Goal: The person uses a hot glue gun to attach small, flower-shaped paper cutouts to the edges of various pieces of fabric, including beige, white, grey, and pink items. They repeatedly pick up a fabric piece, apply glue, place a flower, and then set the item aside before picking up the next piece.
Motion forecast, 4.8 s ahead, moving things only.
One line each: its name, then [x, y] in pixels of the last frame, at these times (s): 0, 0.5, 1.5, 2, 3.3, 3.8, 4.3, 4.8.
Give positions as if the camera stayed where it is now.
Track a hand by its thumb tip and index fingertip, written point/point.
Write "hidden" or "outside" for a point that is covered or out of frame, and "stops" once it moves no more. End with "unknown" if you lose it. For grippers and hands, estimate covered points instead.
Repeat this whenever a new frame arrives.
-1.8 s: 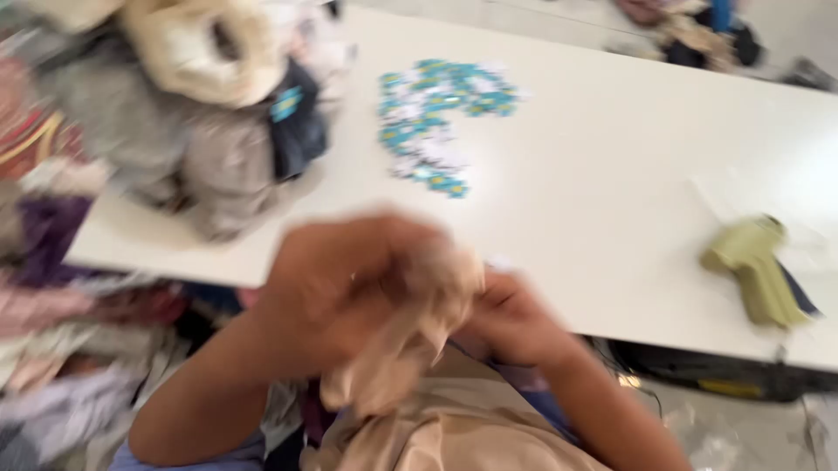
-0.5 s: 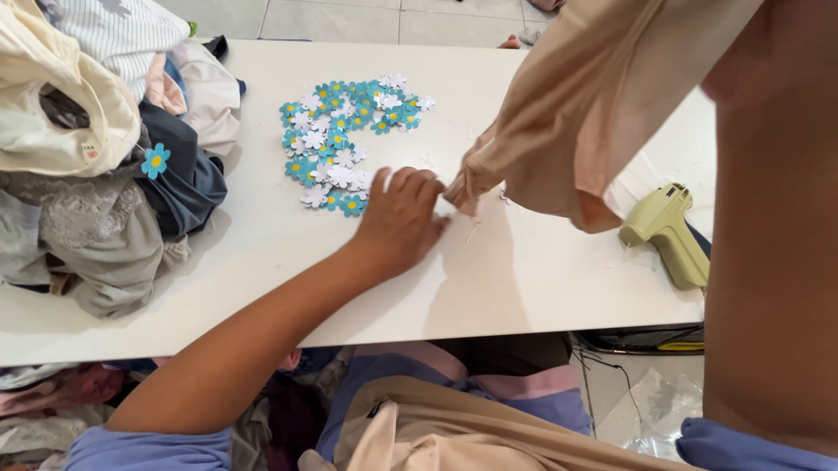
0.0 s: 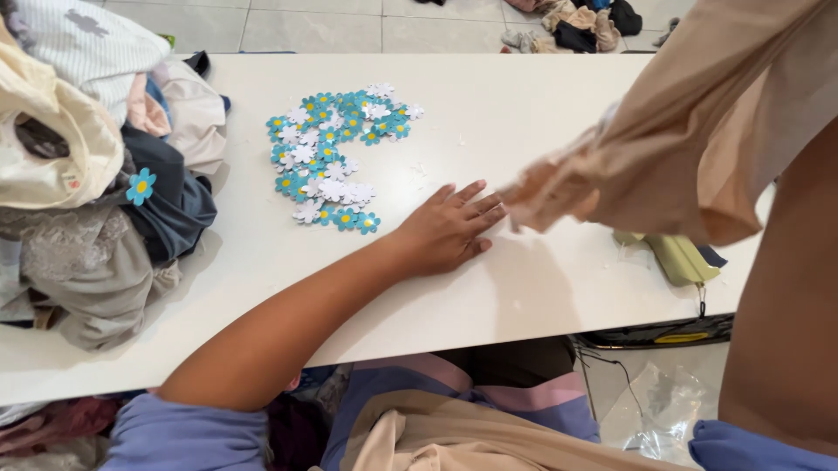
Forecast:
beige underwear: hidden [670, 160] [602, 182] [532, 212] [614, 275] [549, 288] [535, 283] [539, 282]
olive green tagging gun: [674, 255] [674, 255] [674, 255] [674, 255] [674, 255] [674, 255] [648, 213] [745, 217]
left hand: [491, 241]/[503, 209] [410, 174]/[384, 177] [448, 172]/[438, 191] [448, 178]/[510, 142] [453, 210]/[470, 191] [480, 221]/[446, 239] [473, 205]/[445, 236] [481, 204]/[456, 238]

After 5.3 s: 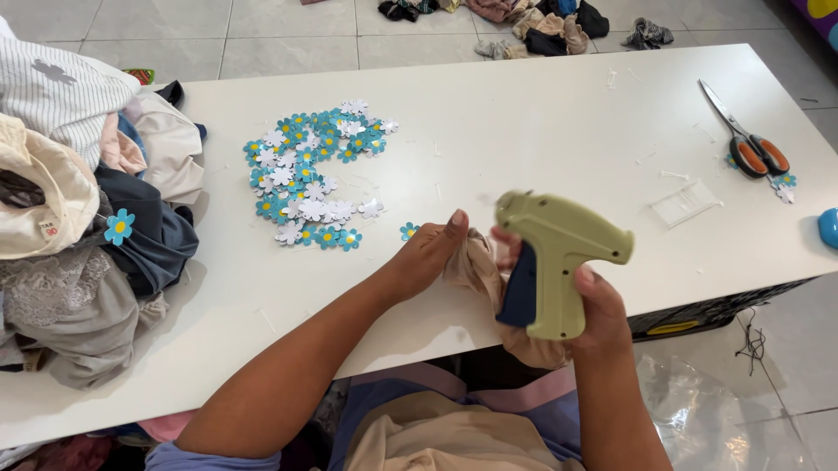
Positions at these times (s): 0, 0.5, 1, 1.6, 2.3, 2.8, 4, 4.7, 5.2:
beige underwear: [491, 285] [517, 301] [499, 277] [506, 269] [513, 275] [513, 278] [499, 267] [488, 257] [480, 257]
olive green tagging gun: [557, 255] [563, 239] [542, 236] [589, 230] [598, 239] [610, 240] [569, 249] [570, 263] [554, 269]
left hand: [454, 215]/[462, 266] [494, 264]/[487, 235] [485, 232]/[470, 242] [479, 435]/[482, 426] [474, 290]/[479, 295] [509, 190]/[525, 181] [474, 226]/[478, 240] [465, 214]/[477, 222] [464, 213]/[475, 220]
right hand: [583, 262]/[512, 225] [570, 241]/[554, 240] [544, 258]/[532, 221] [590, 247]/[547, 211] [591, 251]/[546, 211] [592, 263]/[562, 213] [564, 273]/[537, 229] [567, 290]/[518, 254] [551, 292]/[505, 265]

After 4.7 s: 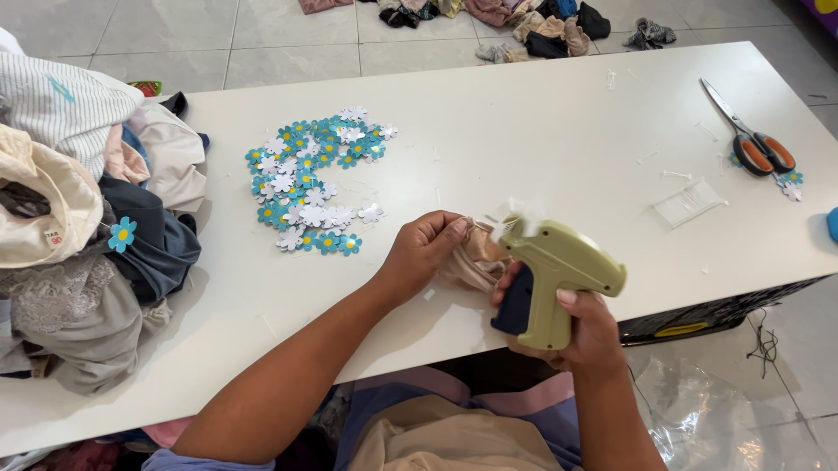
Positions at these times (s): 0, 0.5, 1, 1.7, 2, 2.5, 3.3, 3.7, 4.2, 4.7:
beige underwear: [482, 264] [474, 264] [477, 269] [482, 274] [478, 261] [535, 355] [504, 283] [499, 288] [500, 289] [470, 271]
olive green tagging gun: [553, 272] [542, 277] [538, 277] [531, 285] [539, 280] [539, 285] [544, 271] [541, 272] [541, 272] [509, 245]
left hand: [458, 221]/[472, 229] [457, 220]/[469, 226] [470, 239]/[465, 216] [476, 257]/[480, 238] [477, 258]/[485, 228] [478, 261]/[480, 231] [411, 239]/[413, 223] [379, 182]/[382, 175] [368, 213]/[368, 202] [373, 212]/[373, 198]
right hand: [559, 298]/[511, 261] [545, 299]/[500, 272] [535, 296]/[498, 259] [530, 295]/[492, 269] [555, 293]/[500, 271] [525, 300]/[530, 275] [501, 290]/[517, 248] [475, 293]/[493, 257] [480, 283]/[497, 269] [473, 268]/[470, 233]

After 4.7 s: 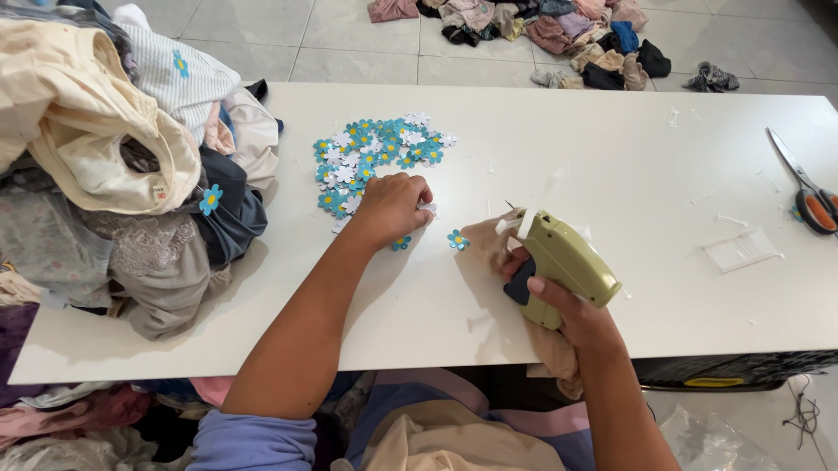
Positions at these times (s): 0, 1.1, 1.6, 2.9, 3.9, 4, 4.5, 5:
beige underwear: [517, 281] [534, 311] [538, 318] [523, 314] [517, 315] [516, 316] [514, 314] [522, 313]
olive green tagging gun: [560, 262] [537, 233] [539, 242] [536, 239] [526, 239] stops
paper flower tag: [427, 209] [472, 185] [480, 188] [473, 189] [474, 192] [474, 194] [452, 210] [433, 224]
left hand: [424, 214]/[426, 200] [470, 191]/[467, 185] [475, 192]/[476, 185] [478, 193]/[475, 189] [472, 196]/[470, 195] [474, 197]/[472, 195] [436, 192]/[427, 196] [412, 141]/[414, 134]
right hand: [522, 279]/[521, 245] [509, 244]/[494, 227] [511, 252]/[497, 241] [520, 251]/[493, 240] [504, 253]/[484, 240] [500, 256]/[483, 241] [513, 251]/[490, 239] [511, 247]/[492, 237]

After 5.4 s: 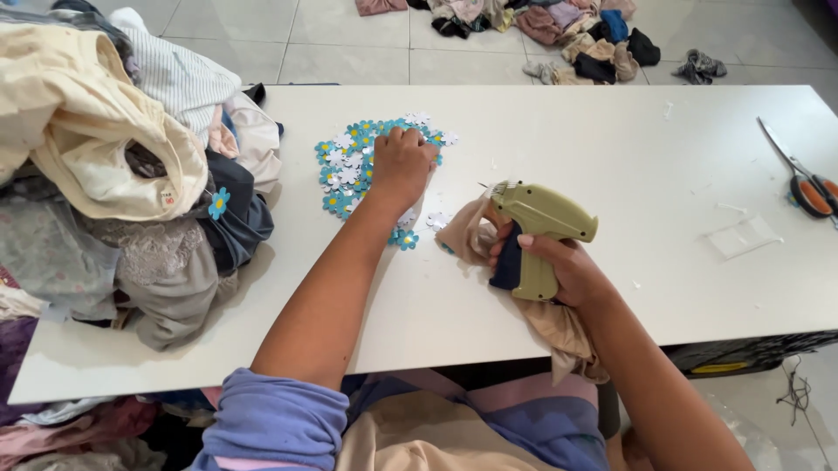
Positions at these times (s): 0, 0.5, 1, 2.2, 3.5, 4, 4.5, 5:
beige underwear: [540, 311] [553, 319] [573, 317] [556, 273] [550, 262] [547, 271] stops
olive green tagging gun: [537, 232] [538, 233] [555, 238] [530, 201] [536, 189] [533, 195] [539, 209] [547, 200]
paper flower tag: hidden hidden hidden [430, 135] [467, 166] [477, 169] [481, 179] hidden
left hand: [429, 164]/[432, 155] [440, 164]/[440, 181] [447, 218]/[457, 206] [433, 148]/[435, 133] [467, 168]/[462, 167] [472, 171]/[478, 164] [479, 175]/[483, 169] [475, 164]/[468, 172]
right hand: [517, 237]/[495, 231] [516, 242]/[498, 237] [537, 248]/[515, 245] [491, 219]/[488, 221] [501, 203]/[491, 209] [506, 203]/[502, 210] [491, 214]/[485, 214] [515, 212]/[500, 203]

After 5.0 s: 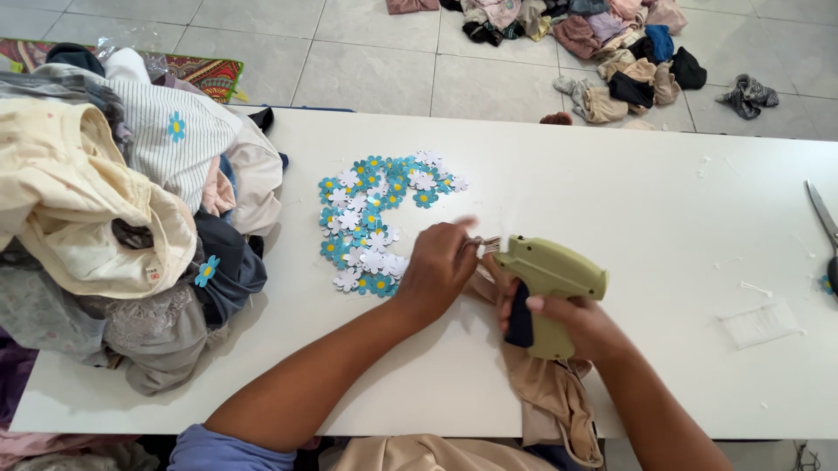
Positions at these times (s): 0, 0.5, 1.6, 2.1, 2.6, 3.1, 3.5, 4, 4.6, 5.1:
beige underwear: [540, 373] [522, 349] hidden [91, 163] [82, 113] hidden hidden hidden hidden hidden
olive green tagging gun: [550, 288] [665, 249] [581, 254] stops
heap of assorted underwear: [134, 220] [134, 220] [134, 220] [108, 206] [90, 153] hidden hidden hidden hidden hidden
small black garment: [262, 119] [262, 119] [262, 119] [262, 119] [262, 119] [81, 176] hidden hidden hidden hidden
light grey underwear: hidden hidden hidden hidden hidden hidden hidden outside outside [462, 373]
left hand: [478, 242]/[470, 247] [445, 239]/[456, 235] unknown
right hand: [514, 301]/[501, 281] [631, 277]/[625, 238] [400, 327]/[386, 278] [149, 290]/[145, 200] [316, 370]/[296, 334] [437, 363]/[426, 336] [372, 395]/[354, 381] [346, 419]/[325, 392] outside/[287, 468] [569, 288]/[575, 283]

